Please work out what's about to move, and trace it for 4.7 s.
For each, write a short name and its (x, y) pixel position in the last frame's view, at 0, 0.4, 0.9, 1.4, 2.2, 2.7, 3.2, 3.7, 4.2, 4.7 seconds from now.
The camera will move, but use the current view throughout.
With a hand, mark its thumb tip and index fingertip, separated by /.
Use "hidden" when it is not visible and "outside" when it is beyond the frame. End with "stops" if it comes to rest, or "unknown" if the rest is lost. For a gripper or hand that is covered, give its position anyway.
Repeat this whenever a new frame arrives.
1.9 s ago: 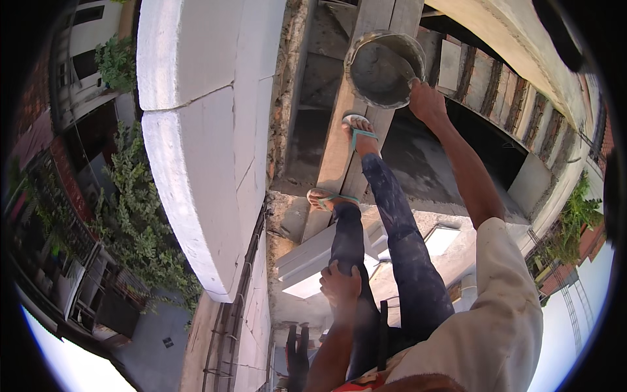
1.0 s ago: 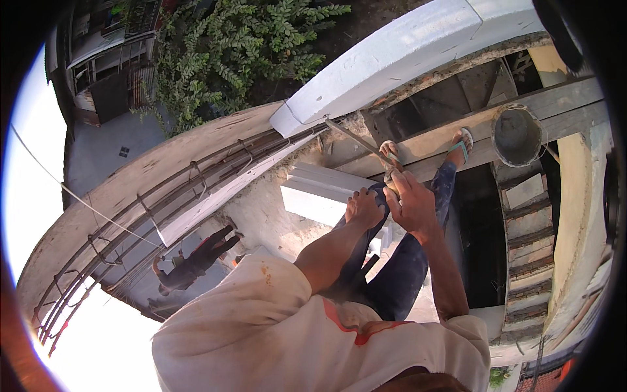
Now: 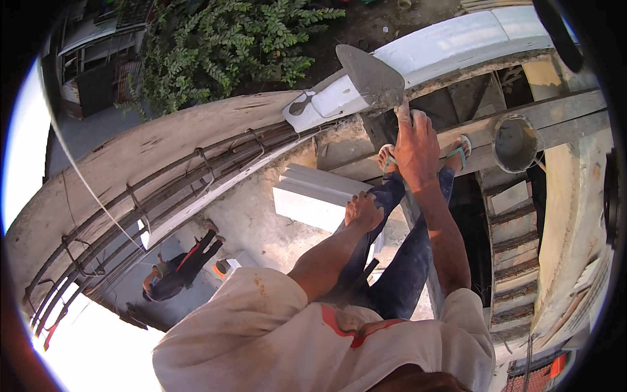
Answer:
metal trowel with wooden handle: (378, 82) (357, 166) (513, 154) (505, 158) (414, 116) (368, 121) (332, 162) (510, 154) (503, 151) (454, 114)
right hand: (404, 128)/(404, 98) (382, 195)/(384, 178) (504, 164)/(507, 167) (498, 177)/(498, 186) (438, 141)/(443, 133) (396, 147)/(396, 129) (357, 184)/(355, 162) (502, 168)/(507, 173) (498, 167)/(497, 175) (471, 160)/(477, 144)

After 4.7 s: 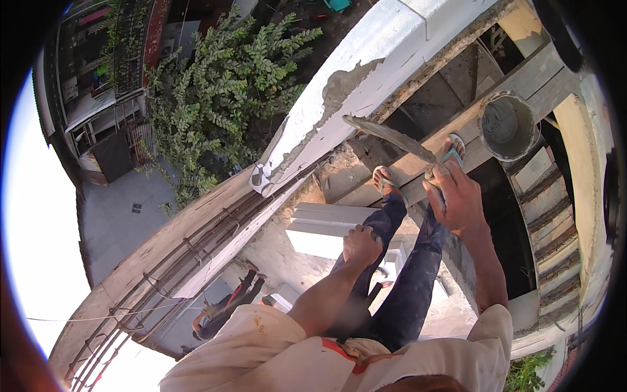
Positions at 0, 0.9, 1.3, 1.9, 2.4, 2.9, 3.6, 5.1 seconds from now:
metal trowel with wooden handle: (400, 140) (325, 152) (504, 146) (502, 139) outside (421, 72) (510, 138) outside
right hand: (432, 185)/(435, 165) (373, 176)/(370, 154) (493, 168)/(501, 167) (498, 165)/(500, 170) (475, 38)/(484, 30) (450, 106)/(454, 89) (505, 152)/(510, 154) (509, 5)/outside

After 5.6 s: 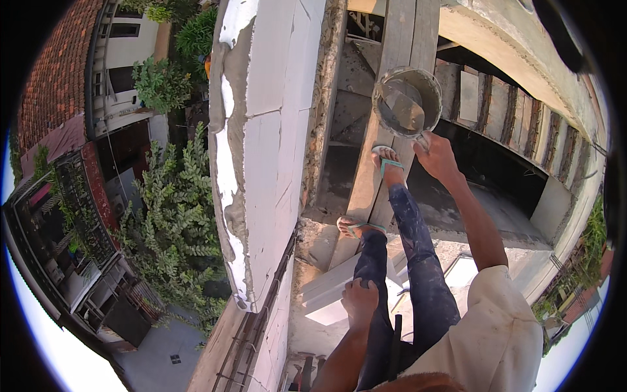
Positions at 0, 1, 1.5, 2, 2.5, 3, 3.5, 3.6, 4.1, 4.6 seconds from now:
metal trowel with wooden handle: (409, 114) (340, 22) (324, 65) outside (412, 118) (406, 112) (406, 112) (406, 112) hidden hidden
left hand: (370, 284)/(359, 280) (369, 280)/(356, 277) (373, 280)/(360, 277) (371, 280)/(359, 277) (369, 282)/(357, 279) (365, 280)/(354, 276) (361, 297)/(348, 279) (360, 303)/(349, 287) (381, 293)/(389, 282) (414, 277)/(423, 273)
right hand: (416, 147)/(421, 138) (358, 72)/(352, 72) (366, 85)/(360, 69) outside (404, 142)/(409, 146) (418, 146)/(423, 134) (413, 256)/(418, 224) (408, 257)/(408, 224) (406, 230)/(376, 186) (362, 249)/(351, 240)

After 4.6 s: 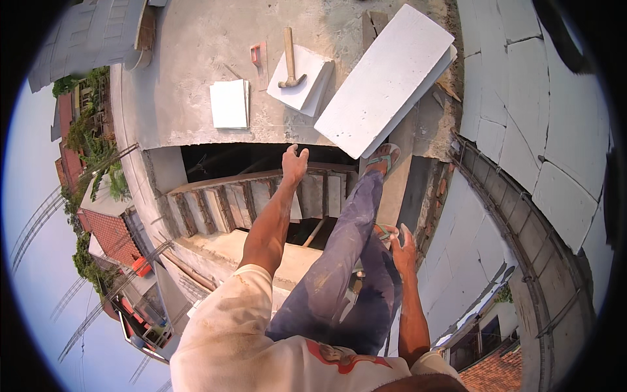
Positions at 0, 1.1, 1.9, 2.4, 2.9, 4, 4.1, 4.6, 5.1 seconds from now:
claw hammer with wooden handle: (290, 61) (372, 89) (394, 104) (394, 104) (374, 102) (392, 340) (388, 347) (402, 373) (434, 369)
short cut white concrete block: (299, 77) (299, 77) (296, 76) (305, 80) (272, 144) (392, 296) (412, 314) (425, 351) (452, 347)
left hand: (307, 149)/(295, 146) (357, 134)/(361, 123) (286, 90)/(259, 75) (297, 93)/(277, 83) (269, 165)/(248, 155) (349, 285)/(377, 283) (374, 306)/(403, 300) (399, 357)/(409, 334) (458, 325)/(455, 309)
right hand: (393, 237)/(403, 226) (387, 212)/(392, 202) (403, 229)/(407, 222) (395, 198)/(397, 186) (381, 97)/(377, 94) (384, 348)/(384, 348) (384, 353)/(381, 355) (389, 389)/(400, 375) (415, 374)/(438, 371)

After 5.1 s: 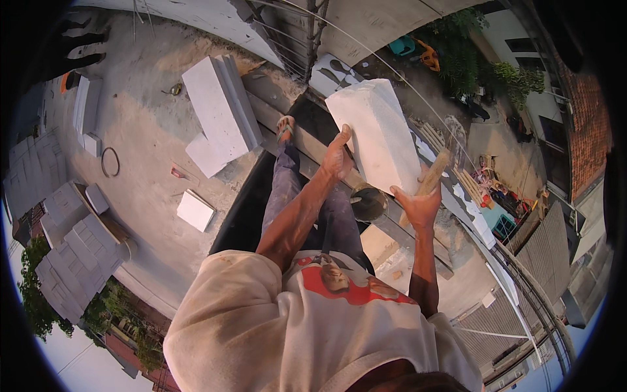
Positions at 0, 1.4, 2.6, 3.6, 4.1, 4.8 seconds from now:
claw hammer with wooden handle: (434, 171) (416, 80) (398, 78) (397, 178) (402, 171) (409, 143)
short cut white concrete block: (377, 137) (366, 81) (357, 81) (368, 79) stops
left hand: (344, 124)/(359, 125) (334, 76)/(348, 81) (325, 67)/(313, 64) (326, 87)/(335, 74) (360, 82)/(384, 66) (359, 84)/(383, 69)
right hand: (393, 188)/(418, 164) (390, 116)/(409, 91) (381, 113)/(404, 90) (393, 186)/(393, 181) (397, 182)/(413, 173) (402, 156)/(414, 141)

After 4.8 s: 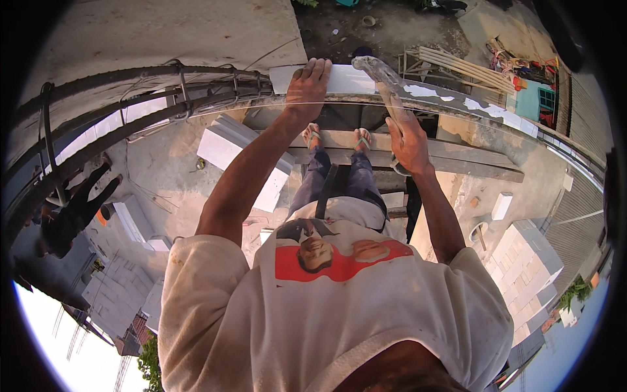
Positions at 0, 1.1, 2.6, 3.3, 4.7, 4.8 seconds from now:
claw hammer with wooden handle: (392, 103) (384, 107) (339, 97) (356, 132) (511, 133) (509, 132)
left hand: (321, 85)/(328, 61) (319, 88)/(326, 62) (281, 91)/(277, 94) (275, 88)/(273, 87) (326, 203)/(314, 175) (326, 203)/(314, 175)
right hand: (388, 122)/(388, 105) (389, 129)/(388, 115) (351, 116)/(336, 92) (363, 148)/(373, 129) (503, 131)/(508, 139) (502, 133)/(506, 140)

